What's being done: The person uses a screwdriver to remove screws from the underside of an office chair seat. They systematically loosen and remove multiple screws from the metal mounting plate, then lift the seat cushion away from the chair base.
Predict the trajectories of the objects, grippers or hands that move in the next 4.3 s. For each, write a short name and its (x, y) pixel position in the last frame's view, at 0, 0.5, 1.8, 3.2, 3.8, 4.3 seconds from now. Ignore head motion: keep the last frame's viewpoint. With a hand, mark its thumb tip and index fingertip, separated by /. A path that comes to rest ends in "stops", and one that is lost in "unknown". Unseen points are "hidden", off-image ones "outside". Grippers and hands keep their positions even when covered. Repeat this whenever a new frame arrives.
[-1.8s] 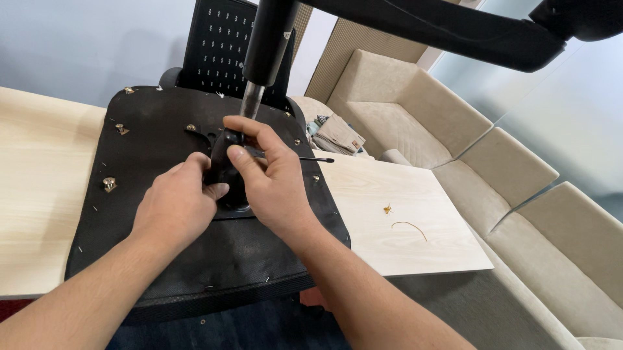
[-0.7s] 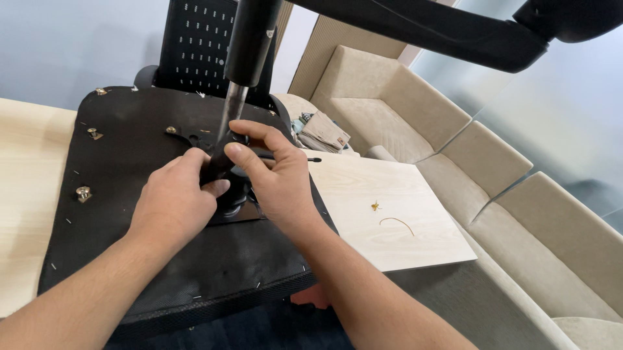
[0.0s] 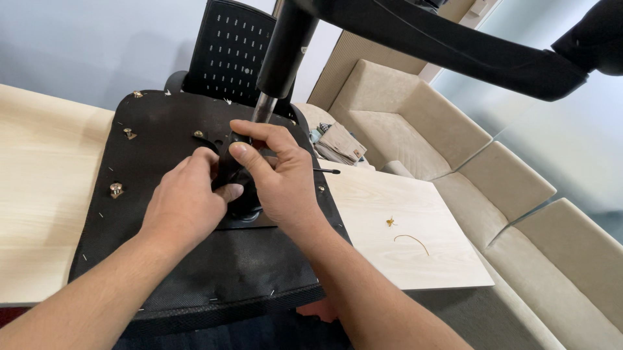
left hand: (238, 184)/(219, 169) (238, 186)/(229, 172) (252, 187)/(237, 177) (208, 227)/(212, 215) (217, 225)/(212, 216) (214, 229)/(204, 220)
right hand: (236, 147)/(233, 126) (245, 154)/(244, 137) (243, 143)/(247, 126) (246, 149)/(246, 128) (224, 151)/(220, 128) (242, 152)/(226, 133)

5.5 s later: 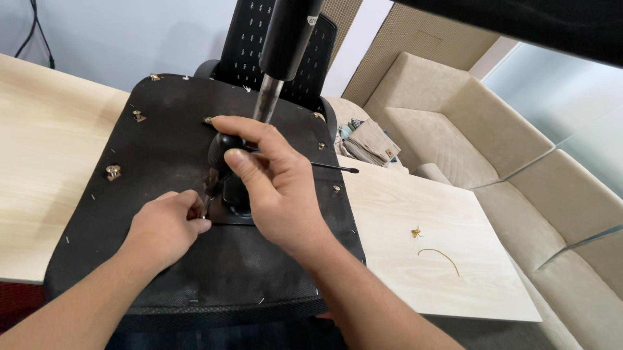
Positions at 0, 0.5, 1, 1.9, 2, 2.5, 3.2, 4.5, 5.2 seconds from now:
black-handled screwdriver: (214, 173) (218, 176) (217, 178) (227, 174) (227, 174) (230, 173) (231, 172) (224, 174) (226, 175)
right hand: (227, 154)/(217, 120) (233, 161)/(227, 134) (227, 169)/(226, 136) (231, 175)/(236, 139) (236, 174)/(239, 137) (249, 173)/(250, 134) (242, 168)/(251, 129) (236, 169)/(244, 130) (235, 173)/(245, 133)

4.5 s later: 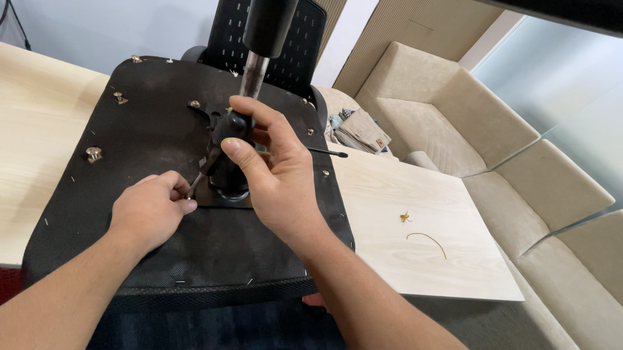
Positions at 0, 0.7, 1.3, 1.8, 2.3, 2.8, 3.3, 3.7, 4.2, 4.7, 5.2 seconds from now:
black-handled screwdriver: (214, 154) (216, 155) (219, 156) (225, 157) (231, 155) (224, 158) (230, 159) (226, 160) (224, 160) (223, 158) (230, 157)
right hand: (226, 144)/(233, 105) (225, 147)/(235, 108) (235, 147)/(242, 108) (238, 149)/(248, 116) (250, 145)/(259, 113) (236, 150)/(246, 106) (246, 157)/(261, 116) (240, 159)/(253, 117) (236, 154)/(248, 115) (234, 153)/(246, 113) (244, 150)/(246, 115)

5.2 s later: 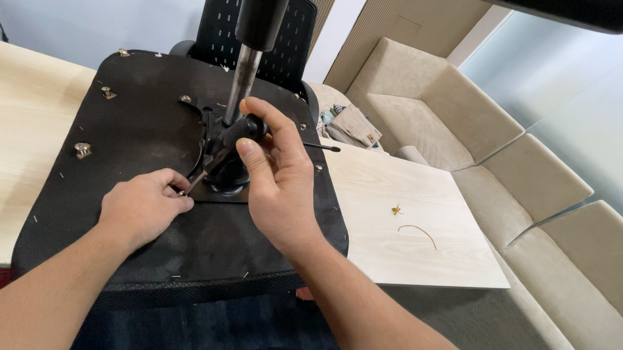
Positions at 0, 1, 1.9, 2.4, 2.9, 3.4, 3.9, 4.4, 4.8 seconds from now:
black-handled screwdriver: (225, 151) (302, 158) (329, 160) (327, 154) (327, 155) (329, 152) (322, 157) (322, 156) (330, 157)
metal mounting screw: (182, 193) hidden (163, 177) stops
left hand: (189, 203)/(183, 193) (154, 187)/(148, 175) (237, 207)/(246, 189) (256, 221)/(269, 187) (254, 220)/(267, 188) (258, 219)/(267, 186) (260, 217)/(265, 185) (261, 214)/(265, 187) (266, 206)/(270, 185)
right hand: (241, 143)/(244, 107) (342, 148)/(354, 125) (363, 146)/(375, 124) (361, 136)/(375, 117) (357, 136)/(370, 116) (354, 134)/(365, 112) (347, 134)/(352, 114) (350, 135)/(356, 114) (358, 139)/(366, 117)

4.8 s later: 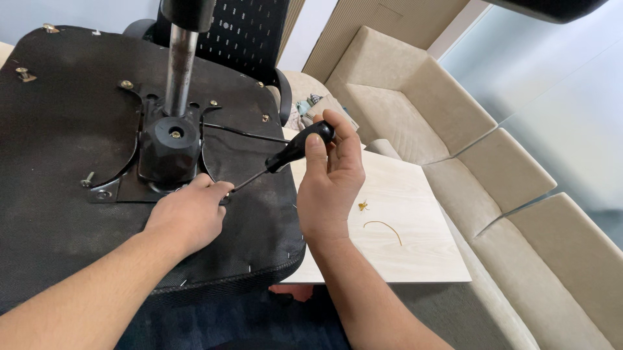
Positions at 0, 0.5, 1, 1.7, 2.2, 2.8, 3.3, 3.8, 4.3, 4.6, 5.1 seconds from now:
black-handled screwdriver: (283, 157) (281, 155) (257, 148) (254, 149) (253, 143) (251, 159) (254, 147) (256, 151) (262, 152) (257, 155) (252, 150)
left hand: (220, 209)/(227, 184) (223, 191)/(227, 187) (223, 192)/(226, 190) (222, 194)/(219, 195) (221, 193)/(223, 192) (257, 176)/(255, 153) (259, 162)/(254, 145) (262, 171)/(253, 154) (260, 170)/(256, 158) (258, 172)/(243, 156) (254, 171)/(247, 156)
right hand: (315, 137)/(324, 112) (313, 137)/(321, 112) (281, 128)/(274, 98) (265, 134)/(265, 107) (269, 128)/(267, 95) (266, 147)/(269, 110) (273, 131)/(275, 102) (276, 128)/(275, 104) (285, 135)/(294, 107) (275, 137)/(281, 112) (268, 132)/(278, 106)

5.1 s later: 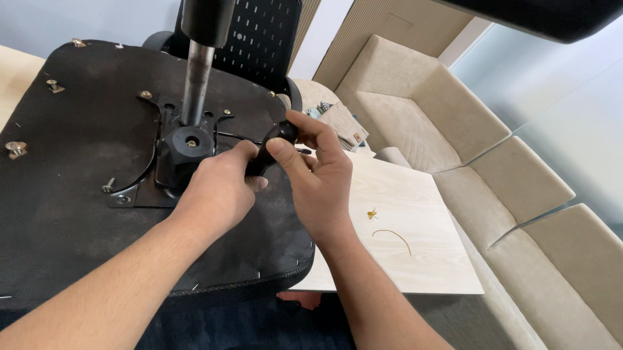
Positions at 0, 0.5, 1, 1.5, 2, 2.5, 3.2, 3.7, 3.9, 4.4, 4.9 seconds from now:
black-handled screwdriver: (262, 158) (266, 160) (269, 159) (270, 155) (266, 156) (267, 157) (267, 159) (265, 155) (267, 160) (274, 165) (275, 161)
left hand: (263, 179)/(256, 164) (269, 179)/(259, 155) (276, 178)/(258, 167) (271, 175)/(265, 163) (272, 176)/(259, 163) (268, 178)/(264, 163) (271, 182)/(255, 167) (268, 173)/(257, 160) (269, 177)/(263, 164) (275, 181)/(272, 166) (280, 178)/(271, 165)
right hand: (277, 141)/(287, 117) (282, 143)/(289, 120) (287, 142)/(289, 117) (293, 140)/(291, 119) (293, 139)/(289, 118) (291, 139)/(289, 115) (286, 138)/(283, 118) (285, 137)/(284, 117) (287, 142)/(288, 122) (298, 149)/(301, 128) (295, 143)/(299, 124)

